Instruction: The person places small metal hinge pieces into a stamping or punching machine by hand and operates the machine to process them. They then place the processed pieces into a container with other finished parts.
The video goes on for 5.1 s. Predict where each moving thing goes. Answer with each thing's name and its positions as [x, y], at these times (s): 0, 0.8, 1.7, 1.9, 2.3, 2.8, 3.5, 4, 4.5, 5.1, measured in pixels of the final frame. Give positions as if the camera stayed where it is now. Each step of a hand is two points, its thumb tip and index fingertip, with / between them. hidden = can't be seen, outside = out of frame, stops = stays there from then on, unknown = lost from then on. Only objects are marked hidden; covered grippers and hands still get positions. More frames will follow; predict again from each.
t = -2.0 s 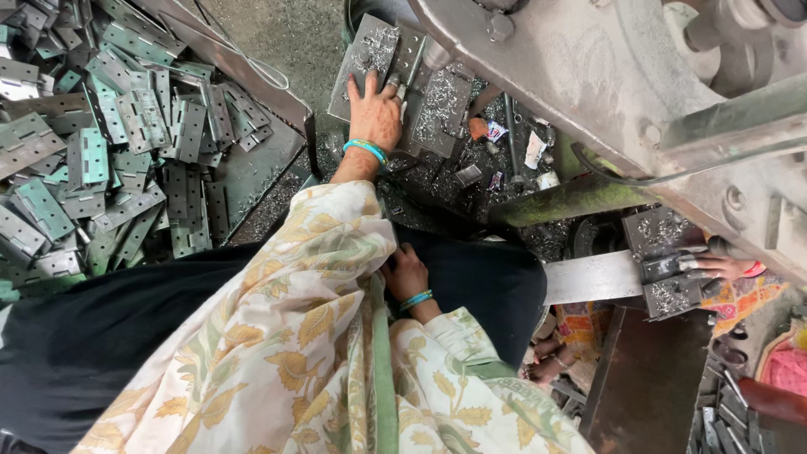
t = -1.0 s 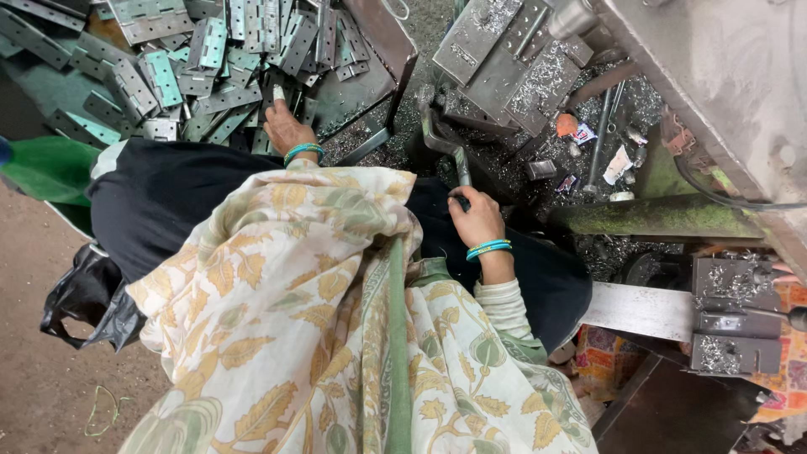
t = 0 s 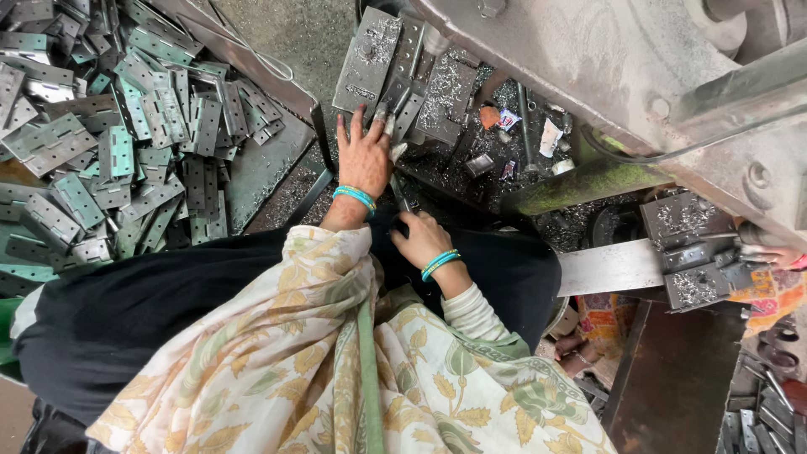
bent metal lever with black grip: [398, 193] [395, 198] [394, 198] [397, 197] [393, 212] [392, 212] [394, 208] [392, 211] [389, 214] [393, 206]
steel hinge with holes: [415, 53] [413, 44] [414, 35] [412, 40] [419, 39] [419, 33] hidden hidden hidden hidden
steel hinge with holes: [400, 111] [401, 94] [401, 87] [402, 91] [408, 89] [406, 81] [411, 76] [409, 70] [408, 69] [416, 58]
left hand: [388, 147]/[389, 122] [388, 129]/[389, 116] [389, 123]/[386, 117] [390, 125]/[387, 119] [392, 124]/[393, 110] [393, 117]/[395, 103] [392, 109]/[394, 97] [395, 103]/[397, 94] [394, 98]/[398, 83] [404, 93]/[404, 77]
right hand: [392, 232]/[398, 221] [390, 227]/[398, 212] [391, 231]/[395, 219] [395, 229]/[399, 216] [389, 250]/[394, 234] [389, 250]/[393, 238] [389, 245]/[396, 231] [390, 248]/[396, 234] [384, 256]/[391, 244] [387, 247]/[397, 232]

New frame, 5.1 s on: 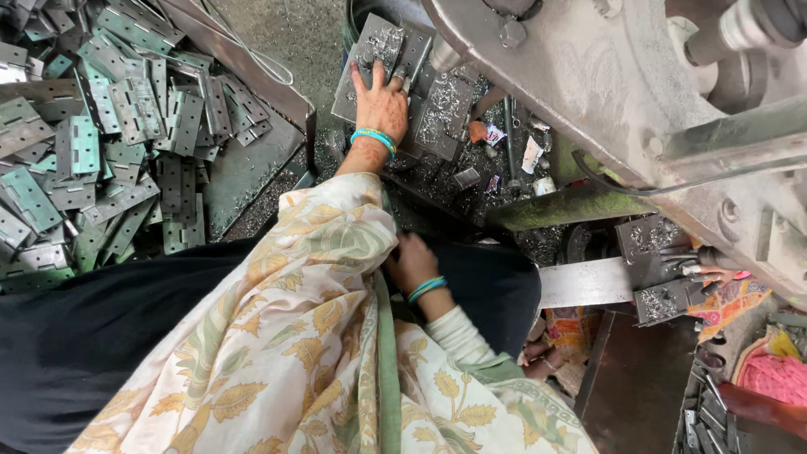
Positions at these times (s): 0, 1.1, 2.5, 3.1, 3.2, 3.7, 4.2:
steel hinge with holes: [417, 63] [397, 127] [401, 97] [406, 94] [406, 91] [412, 72] [418, 58]
left hand: [404, 97]/[403, 81] [379, 161]/[381, 147] [390, 128]/[390, 110] [390, 119]/[393, 99] [390, 119]/[394, 100] [398, 100]/[399, 83] [397, 98]/[396, 86]

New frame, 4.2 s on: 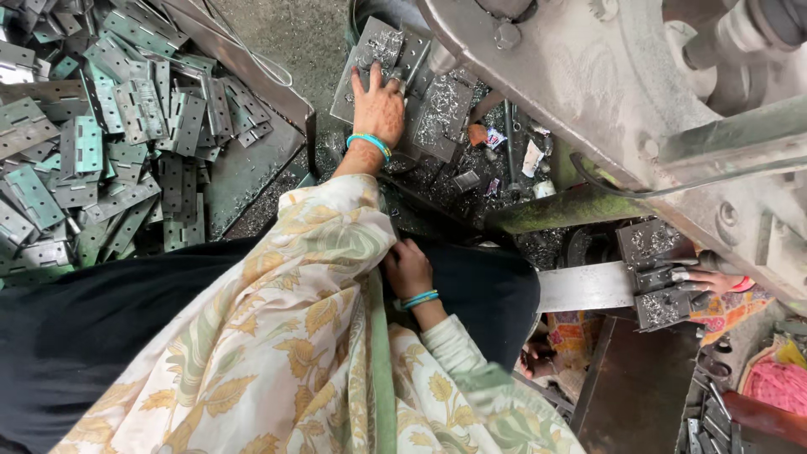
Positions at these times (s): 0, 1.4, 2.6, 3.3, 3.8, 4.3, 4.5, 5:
bent metal lever with black grip: [386, 214] [390, 213] [387, 217] [377, 208] [378, 200] [381, 204] [379, 205] [377, 196]
steel hinge with holes: hidden hidden hidden hidden [189, 102] [206, 112] [204, 110] [321, 128]
left hand: [397, 105]/[396, 93] [398, 101]/[400, 85] [401, 101]/[398, 86] [220, 178]/[188, 156] [221, 137]/[206, 116] [196, 125]/[163, 106] [197, 129]/[170, 120] [276, 132]/[251, 98]
right hand: [385, 250]/[388, 244] [386, 249]/[391, 237] [379, 260]/[385, 247] [379, 241]/[378, 233] [380, 235]/[379, 228] [382, 239]/[380, 232] [380, 242]/[377, 234] [375, 226]/[371, 218]

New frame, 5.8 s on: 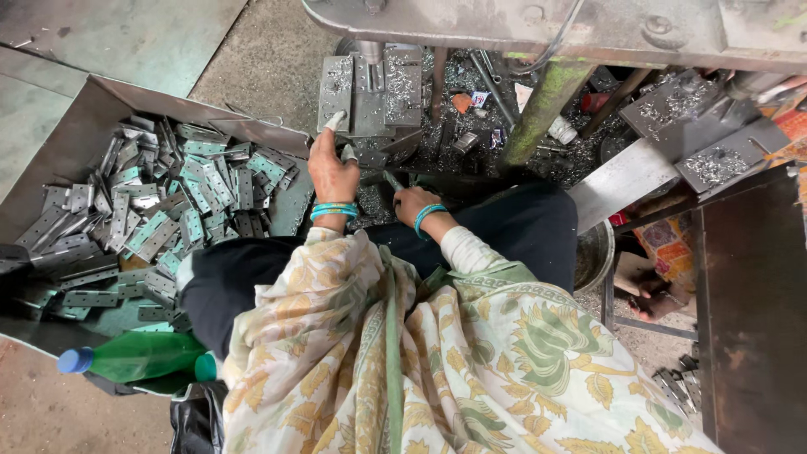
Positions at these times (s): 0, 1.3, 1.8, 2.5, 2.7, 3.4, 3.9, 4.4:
bent metal lever with black grip: [392, 182] [414, 193] [416, 190] [420, 198] [423, 206] [416, 188] [416, 198] [420, 209]
steel hinge with holes: [372, 76] [372, 76] [392, 69] hidden hidden hidden hidden hidden
steel hinge with holes: [362, 151] [391, 112] [396, 103] [401, 93] [401, 87] [400, 84] [394, 80] [401, 81]
left hand: [348, 149]/[336, 121] [394, 133]/[387, 123] [396, 125]/[391, 121] [394, 115]/[393, 110] [395, 120]/[395, 111] [395, 120]/[395, 112] [399, 118]/[393, 105] [396, 116]/[395, 105]
right hand: [400, 207]/[396, 205] [419, 224]/[421, 215] [421, 220]/[425, 212] [425, 232]/[426, 220] [426, 243]/[422, 228] [420, 218]/[423, 208] [421, 230]/[419, 219] [423, 245]/[421, 230]

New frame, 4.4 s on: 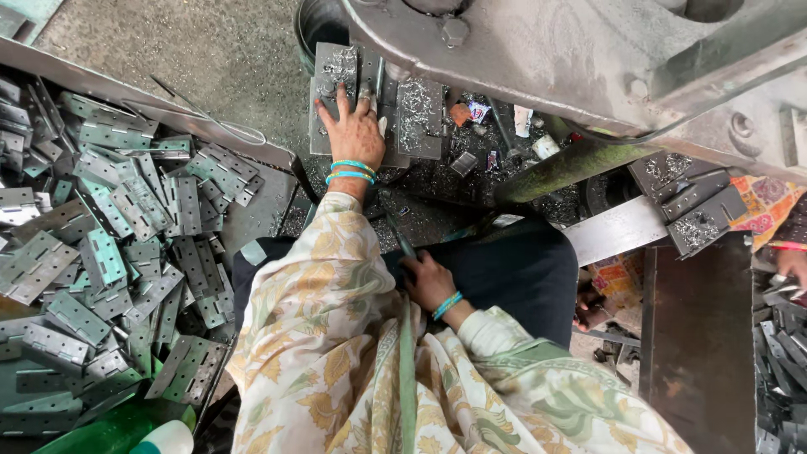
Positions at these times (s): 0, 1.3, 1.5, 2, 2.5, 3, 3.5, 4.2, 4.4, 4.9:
bent metal lever with black grip: [398, 236] [400, 217] [400, 217] [400, 217] [402, 235] [402, 232] [402, 228] [390, 221] stops
steel hinge with holes: [380, 81] [385, 152] [400, 159] [381, 128] [377, 116] [382, 97] [381, 86] [374, 74] stops
left hand: [372, 125]/[368, 107] [371, 165]/[372, 148] [381, 159]/[373, 148] [380, 161]/[371, 147] [372, 149]/[369, 127] [376, 127]/[371, 108] [371, 117]/[370, 104] [323, 153]/[318, 133] [238, 193]/[218, 177] [199, 217]/[192, 202]
right hand: [404, 277]/[400, 260] [404, 240]/[411, 201] [417, 190]/[429, 151] [401, 170]/[383, 139] [406, 276]/[404, 252] [409, 275]/[404, 256] [405, 264]/[404, 247] [400, 259]/[401, 239] [392, 257]/[390, 239] [396, 256]/[394, 238]

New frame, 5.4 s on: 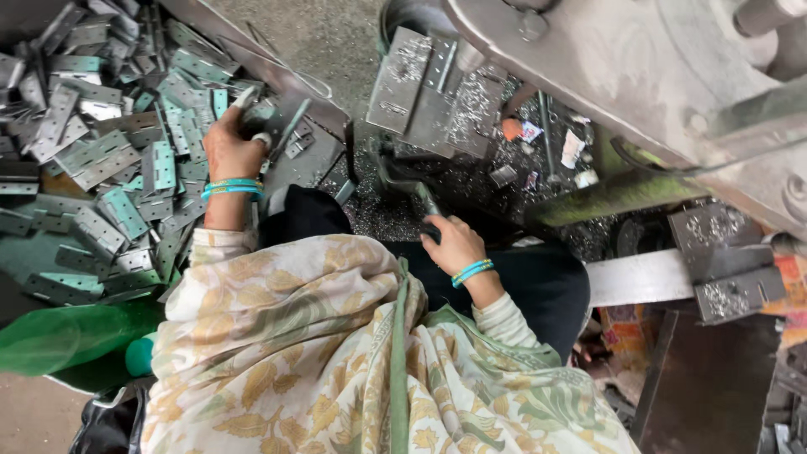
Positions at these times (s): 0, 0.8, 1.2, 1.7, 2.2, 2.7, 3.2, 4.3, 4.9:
bent metal lever with black grip: [426, 201] [428, 200] [422, 222] [421, 226] [418, 226] [427, 224] [432, 218] [426, 219] [430, 209]
steel hinge with holes: [446, 67] [446, 67] [448, 58] [450, 46] [450, 37] hidden hidden hidden hidden
steel hinge with holes: [285, 132] [432, 111] [432, 104] [434, 94] [437, 84] [441, 82] [447, 74] [449, 67] [429, 123]
left hand: [259, 139]/[254, 108] [418, 145]/[418, 133] [420, 136]/[418, 123] [422, 137]/[419, 126] [424, 122]/[423, 112] [421, 106]/[423, 101] [425, 96]/[426, 89] [434, 93]/[437, 76] [415, 155]/[413, 141]
right hand: [423, 236]/[428, 220] [422, 239]/[429, 220] [417, 261]/[418, 243] [415, 264]/[414, 248] [413, 268]/[416, 251] [419, 256]/[424, 242] [425, 249]/[429, 235] [421, 255]/[425, 240] [424, 243]/[427, 228]

